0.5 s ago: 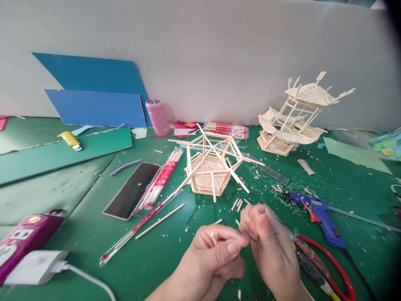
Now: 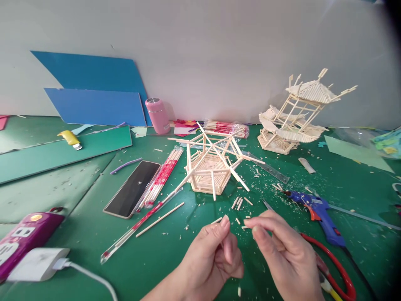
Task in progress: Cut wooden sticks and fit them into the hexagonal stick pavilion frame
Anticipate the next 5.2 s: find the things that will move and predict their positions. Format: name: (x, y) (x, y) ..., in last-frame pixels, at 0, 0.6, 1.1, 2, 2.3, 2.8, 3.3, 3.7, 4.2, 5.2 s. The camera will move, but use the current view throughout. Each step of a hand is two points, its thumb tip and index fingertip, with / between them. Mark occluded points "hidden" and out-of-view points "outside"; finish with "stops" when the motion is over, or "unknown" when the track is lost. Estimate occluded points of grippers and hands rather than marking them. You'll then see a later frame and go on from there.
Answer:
short wooden stick: (221, 244) (230, 252) (234, 252) (236, 257) (236, 256) (237, 255) (239, 264) (234, 249) (238, 239) (218, 194)
left hand: (226, 217)/(231, 263) (216, 213)/(241, 285) (216, 213)/(242, 275) (218, 214)/(248, 267) (221, 212)/(253, 257) (220, 210)/(251, 283) (221, 214)/(258, 298) (222, 210)/(255, 254) (242, 228)/(241, 244) (216, 205)/(222, 213)
right hand: (253, 231)/(246, 224) (229, 220)/(237, 237) (227, 228)/(226, 247) (230, 229)/(232, 243) (231, 228)/(233, 244) (240, 215)/(248, 233) (225, 227)/(220, 235) (240, 225)/(233, 227) (237, 214)/(240, 230) (218, 186)/(218, 201)

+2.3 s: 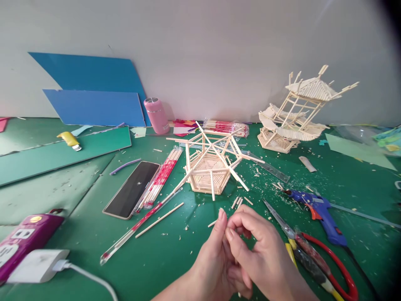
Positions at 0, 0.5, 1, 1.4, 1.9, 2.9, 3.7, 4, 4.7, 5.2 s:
short wooden stick: (236, 257) (237, 256) (238, 265) (233, 249) (237, 239) (218, 194) (214, 190) stops
left hand: (221, 212)/(253, 258) (219, 210)/(250, 284) (221, 214)/(258, 300) (221, 210)/(255, 255) (242, 229)/(241, 245) (215, 205)/(221, 213) (215, 191)/(218, 211) (214, 193)/(217, 212) (212, 191)/(217, 209) (210, 194)/(218, 206)
right hand: (231, 229)/(233, 245) (240, 215)/(247, 234) (224, 228)/(220, 236) (240, 225)/(233, 227) (236, 214)/(240, 231) (217, 186)/(217, 201) (213, 184)/(216, 200) (213, 184)/(215, 197) stops

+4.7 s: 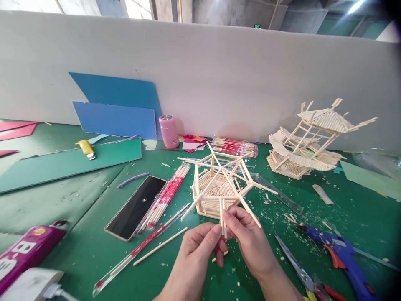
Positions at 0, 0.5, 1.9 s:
short wooden stick: (224, 220) (224, 221) outside
left hand: (223, 224)/(228, 246) (222, 227)/(229, 243) outside
right hand: (224, 213)/(226, 230) (224, 213)/(225, 230) outside

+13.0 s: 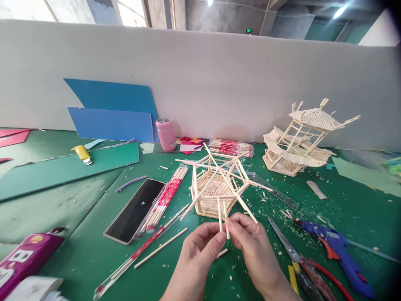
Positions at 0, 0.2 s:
left hand: (229, 232)/(231, 231) (225, 226)/(227, 239)

